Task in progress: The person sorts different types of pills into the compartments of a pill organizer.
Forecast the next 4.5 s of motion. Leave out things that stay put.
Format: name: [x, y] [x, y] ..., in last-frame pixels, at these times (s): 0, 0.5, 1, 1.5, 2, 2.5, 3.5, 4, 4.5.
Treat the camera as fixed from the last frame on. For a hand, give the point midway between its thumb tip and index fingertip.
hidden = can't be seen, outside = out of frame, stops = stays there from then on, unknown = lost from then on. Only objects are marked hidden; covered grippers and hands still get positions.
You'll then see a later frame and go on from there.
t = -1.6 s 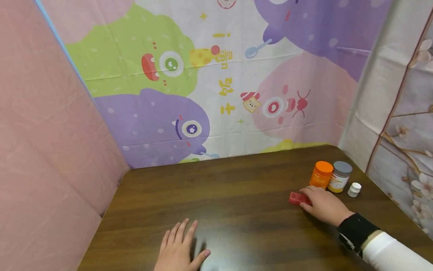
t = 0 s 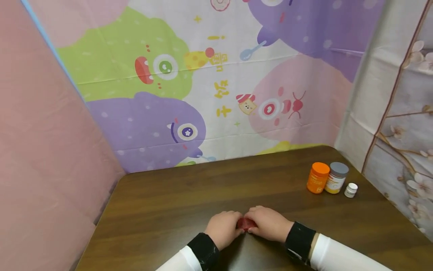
red pill organizer: [246, 224] [247, 224] [245, 224] [245, 224] [246, 226] [235, 214] stops
orange pill bottle: [317, 181] [317, 181] [317, 181] [317, 181] [317, 181] [317, 181] [313, 183] [282, 229] [246, 245]
orange bottle cap: [321, 169] [321, 169] [321, 169] [321, 169] [321, 169] [321, 169] [316, 171] [283, 215] [245, 232]
left hand: [240, 221] [241, 218] [235, 206] [236, 211] [237, 207] [223, 226] [215, 242] [224, 240] [246, 232]
right hand: [243, 222] [243, 222] [243, 222] [243, 221] [241, 220] [270, 189] [306, 170] [271, 211] [234, 229]

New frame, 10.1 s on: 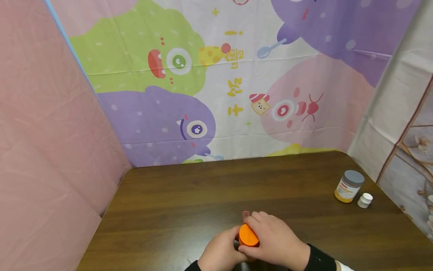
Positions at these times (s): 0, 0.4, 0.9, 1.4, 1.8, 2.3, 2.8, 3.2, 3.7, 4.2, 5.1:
orange pill bottle: [247, 245] [247, 243] [249, 243] [249, 242] [249, 243] [248, 245] [232, 225] [234, 222] [236, 220] [238, 219] [240, 219]
orange bottle cap: [249, 235] [251, 233] [281, 219] [290, 229] stops
left hand: [251, 239] [251, 238] [251, 238] [251, 238] [251, 238] [248, 239] [233, 223] [233, 218] [235, 216] [237, 215] [237, 212]
right hand: [238, 232] [240, 228] [270, 215] [285, 229] [282, 225] [280, 219] [280, 222] [280, 223] [282, 226] [284, 228] [284, 229]

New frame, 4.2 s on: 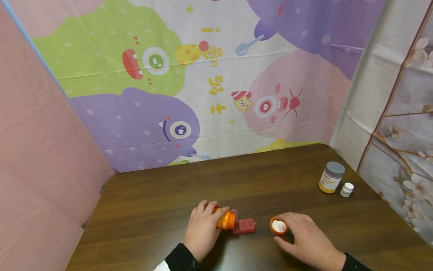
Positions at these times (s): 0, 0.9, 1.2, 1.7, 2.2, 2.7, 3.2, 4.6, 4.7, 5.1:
orange pill bottle: [225, 219] [227, 218] [228, 218] [228, 219] [228, 219] [228, 219] [226, 219] [245, 253] stops
orange bottle cap: [279, 226] [279, 225] [279, 225] [279, 226] [279, 226] [279, 226] [279, 226] [278, 226] [278, 228] [262, 222]
left hand: [224, 215] [224, 212] [224, 213] [224, 213] [225, 213] [225, 213] [223, 213] [245, 247] stops

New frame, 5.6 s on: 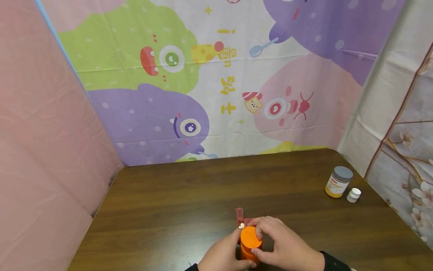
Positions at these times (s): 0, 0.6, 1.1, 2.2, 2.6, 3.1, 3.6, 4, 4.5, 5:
right hand: [251, 239] [240, 236] [243, 240] [239, 237] [243, 237] [240, 237] [243, 238] [240, 236] [238, 237] [240, 240]

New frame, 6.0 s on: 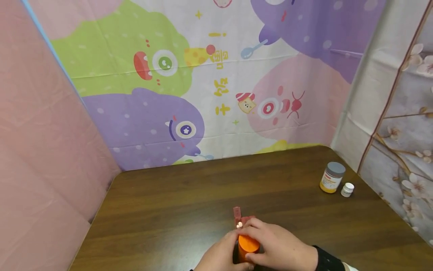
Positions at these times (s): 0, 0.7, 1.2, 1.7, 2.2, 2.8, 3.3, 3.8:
orange pill bottle: [246, 253] [305, 198] [306, 186] stops
orange bottle cap: [248, 242] [309, 185] [310, 173] stops
left hand: [247, 240] [217, 234] [214, 235] [215, 236] [222, 223] [235, 212] [236, 217] [238, 220]
right hand: [237, 238] [296, 184] [300, 171] [300, 168] [258, 208] [244, 219] stops

